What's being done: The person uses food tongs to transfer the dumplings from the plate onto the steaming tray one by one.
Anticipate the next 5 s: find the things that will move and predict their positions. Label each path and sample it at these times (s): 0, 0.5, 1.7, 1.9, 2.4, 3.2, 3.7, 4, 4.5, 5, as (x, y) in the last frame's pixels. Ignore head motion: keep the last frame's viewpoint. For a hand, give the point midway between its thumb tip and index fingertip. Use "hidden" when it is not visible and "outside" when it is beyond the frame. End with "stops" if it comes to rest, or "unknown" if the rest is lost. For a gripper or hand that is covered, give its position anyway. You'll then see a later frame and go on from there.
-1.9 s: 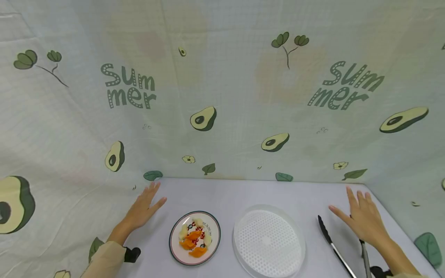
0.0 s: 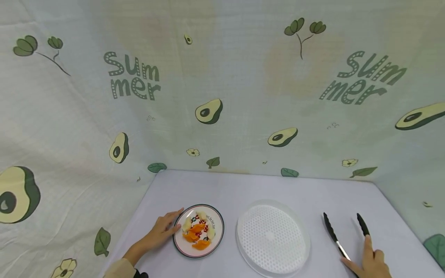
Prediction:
metal tongs with black tips: (355, 250) hidden (360, 234) (352, 228) (318, 216) (277, 214) (248, 221) (235, 229) (228, 239) (231, 247)

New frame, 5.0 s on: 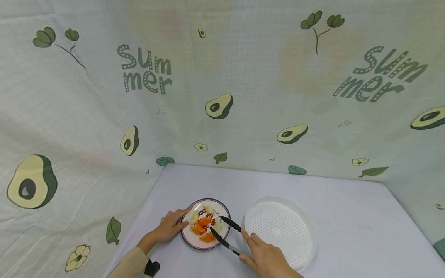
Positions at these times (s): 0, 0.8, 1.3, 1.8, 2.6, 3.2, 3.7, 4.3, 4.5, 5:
metal tongs with black tips: (239, 242) (240, 243) (236, 245) (237, 243) (253, 232) (284, 230) (296, 232) (298, 232) (298, 231) (287, 228)
pale yellow dumpling: (218, 227) (218, 227) (218, 227) (218, 224) (230, 211) (260, 206) (274, 209) stops
right hand: (241, 249) (242, 250) (238, 252) (238, 252) (255, 242) (287, 239) (300, 239) (301, 238) (301, 237) (290, 235)

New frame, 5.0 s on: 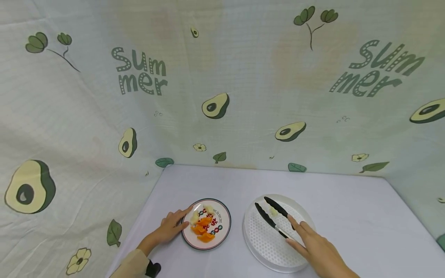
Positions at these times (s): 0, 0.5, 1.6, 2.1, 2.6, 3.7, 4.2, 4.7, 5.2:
metal tongs with black tips: (286, 226) (263, 235) (233, 245) (232, 251) (230, 250) (245, 238) (265, 227) (285, 228) (288, 232)
orange dumpling: (206, 237) (206, 237) (206, 237) (206, 237) (206, 235) (218, 220) (237, 204) (256, 204) (263, 211)
right hand: (289, 233) (267, 242) (237, 253) (233, 258) (232, 258) (247, 246) (269, 234) (287, 235) (291, 239)

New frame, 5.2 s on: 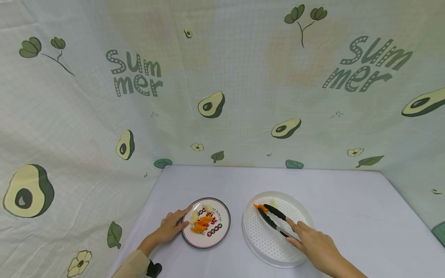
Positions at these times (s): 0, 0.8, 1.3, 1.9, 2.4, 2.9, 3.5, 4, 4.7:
metal tongs with black tips: (286, 227) (286, 224) (266, 228) (233, 237) (224, 235) (221, 236) (221, 234) (224, 235) (243, 231)
orange dumpling: (198, 229) (198, 229) (198, 229) (198, 229) (198, 229) (198, 229) (198, 229) (201, 226) (218, 219)
right hand: (289, 234) (289, 231) (269, 234) (235, 244) (226, 242) (222, 242) (222, 241) (226, 242) (246, 238)

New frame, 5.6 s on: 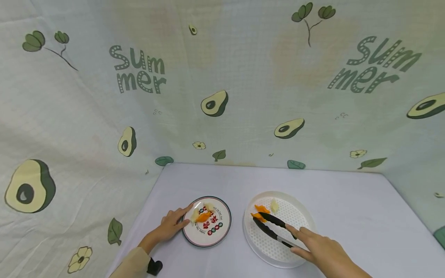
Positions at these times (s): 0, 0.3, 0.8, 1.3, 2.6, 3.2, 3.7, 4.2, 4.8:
metal tongs with black tips: (286, 234) (287, 237) (285, 236) (284, 229) (230, 217) (229, 221) (229, 221) (228, 221) (231, 218)
right hand: (290, 245) (293, 246) (290, 245) (288, 238) (231, 223) (230, 227) (230, 228) (229, 227) (233, 225)

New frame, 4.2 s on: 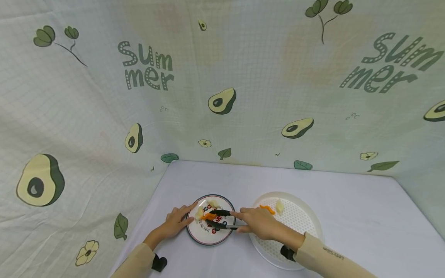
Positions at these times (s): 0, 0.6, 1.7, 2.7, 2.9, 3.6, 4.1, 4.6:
metal tongs with black tips: (233, 221) (236, 218) (289, 227) (311, 234) (312, 235) (311, 234) (309, 226) (281, 217)
orange dumpling: (209, 217) (211, 213) (258, 211) (283, 218) (285, 220) stops
right hand: (234, 227) (238, 224) (294, 236) (318, 243) (319, 244) (319, 242) (316, 234) (287, 224)

